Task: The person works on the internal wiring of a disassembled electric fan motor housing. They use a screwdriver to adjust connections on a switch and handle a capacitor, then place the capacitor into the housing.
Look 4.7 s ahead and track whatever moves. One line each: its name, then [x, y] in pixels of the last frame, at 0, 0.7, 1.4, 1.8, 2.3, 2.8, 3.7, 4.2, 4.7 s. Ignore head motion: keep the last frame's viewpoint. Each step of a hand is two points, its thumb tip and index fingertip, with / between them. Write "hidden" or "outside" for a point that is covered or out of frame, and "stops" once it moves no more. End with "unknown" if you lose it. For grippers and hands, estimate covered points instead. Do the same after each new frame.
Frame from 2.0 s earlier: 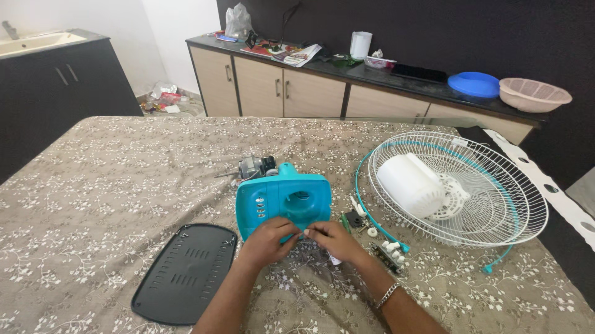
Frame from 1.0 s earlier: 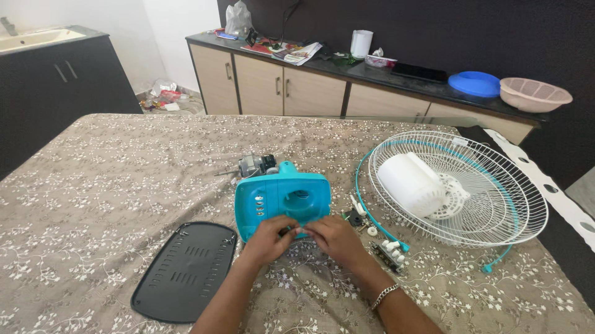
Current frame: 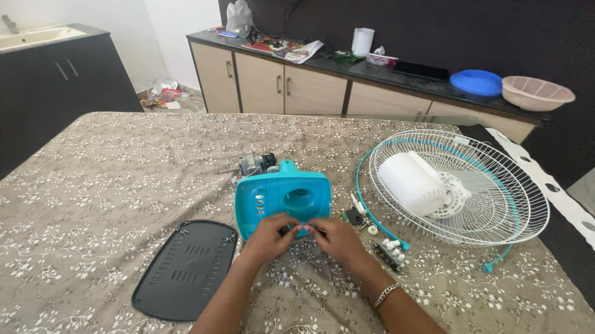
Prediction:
white cylindrical capacitor with wires: hidden hidden hidden [336, 256] [334, 257] [335, 259] [330, 250] [325, 248] [315, 245]
left hand: [300, 230]/[300, 225] [300, 228]/[299, 224] [298, 232]/[300, 226] [301, 236]/[303, 223] [299, 233]/[300, 227] [299, 236]/[299, 226] [300, 235]/[301, 212] [311, 243]/[318, 229] [302, 232]/[306, 224]
right hand: [309, 230]/[311, 226] [309, 233]/[309, 226] [310, 232]/[309, 226] [311, 229]/[311, 235] [310, 231]/[307, 231] [309, 232]/[310, 237] [316, 221]/[313, 224] [326, 213]/[318, 216] [346, 204]/[328, 210]

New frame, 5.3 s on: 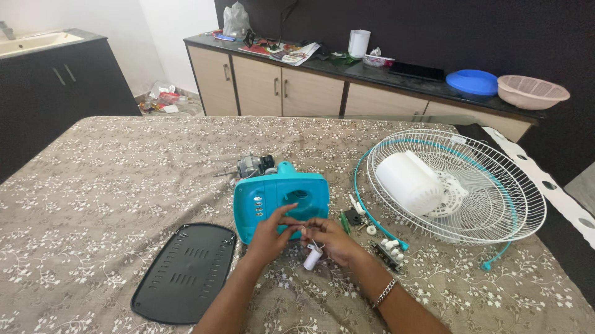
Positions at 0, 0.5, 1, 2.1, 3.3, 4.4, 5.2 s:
white cylindrical capacitor with wires: [312, 259] [324, 252] [324, 254] hidden [333, 254] [334, 255] hidden
left hand: [296, 228]/[294, 205] [294, 226]/[297, 218] [296, 229]/[296, 228] [296, 230]/[294, 226] [296, 236]/[298, 227] [296, 236]/[297, 230] [296, 228]/[292, 228]

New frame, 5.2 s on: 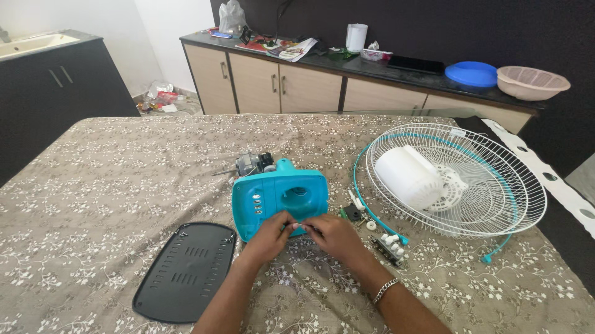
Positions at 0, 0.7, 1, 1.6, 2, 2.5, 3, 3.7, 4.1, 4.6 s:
white cylindrical capacitor with wires: hidden hidden hidden hidden hidden hidden [326, 249] [326, 267] stops
teal fan base housing with motor: [280, 202] [280, 202] [280, 202] [280, 202] [280, 202] [280, 202] [280, 202] [293, 210] [294, 212] [288, 210]
left hand: [296, 225]/[292, 225] [295, 221]/[290, 226] [295, 220]/[290, 226] [294, 230]/[294, 222] [293, 225]/[293, 222] [291, 219]/[288, 209] [258, 204]/[245, 197] [237, 193]/[246, 197] [243, 199]/[241, 182] [235, 184]/[232, 179]
right hand: [305, 230]/[305, 224] [301, 230]/[300, 224] [301, 231]/[300, 224] [304, 227]/[302, 225] [302, 229]/[303, 222] [309, 221]/[310, 219] [307, 220]/[312, 216] [322, 205]/[344, 185] [329, 207]/[337, 197] [326, 209]/[335, 198]

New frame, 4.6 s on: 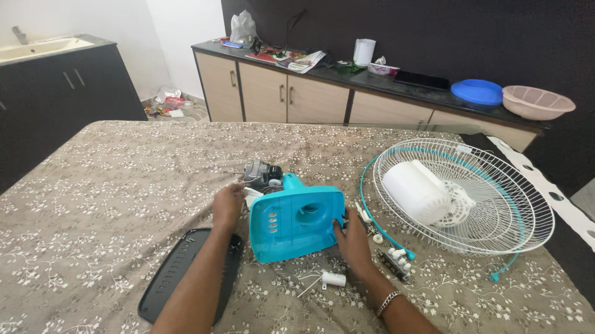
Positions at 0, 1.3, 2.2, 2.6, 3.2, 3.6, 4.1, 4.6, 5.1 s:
white cylindrical capacitor with wires: [334, 278] [334, 278] [334, 278] [334, 278] [329, 283] [334, 240] [333, 248] [328, 241] [326, 241]
teal fan base housing with motor: [296, 221] [291, 215] [288, 219] [289, 219] [286, 219] [287, 219] [287, 219] [283, 219] [280, 219]
left hand: [244, 193]/[241, 187] [268, 212]/[254, 196] [275, 225]/[269, 217] [297, 230]/[298, 219] [301, 234]/[303, 218] [292, 227]/[294, 219] [304, 233]/[310, 212] [299, 229]/[301, 223] [300, 221]/[299, 218]
right hand: [334, 221]/[343, 211] [306, 215]/[305, 214] [308, 225]/[309, 216] [311, 234]/[313, 220] [325, 299]/[323, 275] [332, 230]/[324, 224] [339, 222]/[330, 230] [330, 221]/[326, 226] [314, 235]/[323, 236]

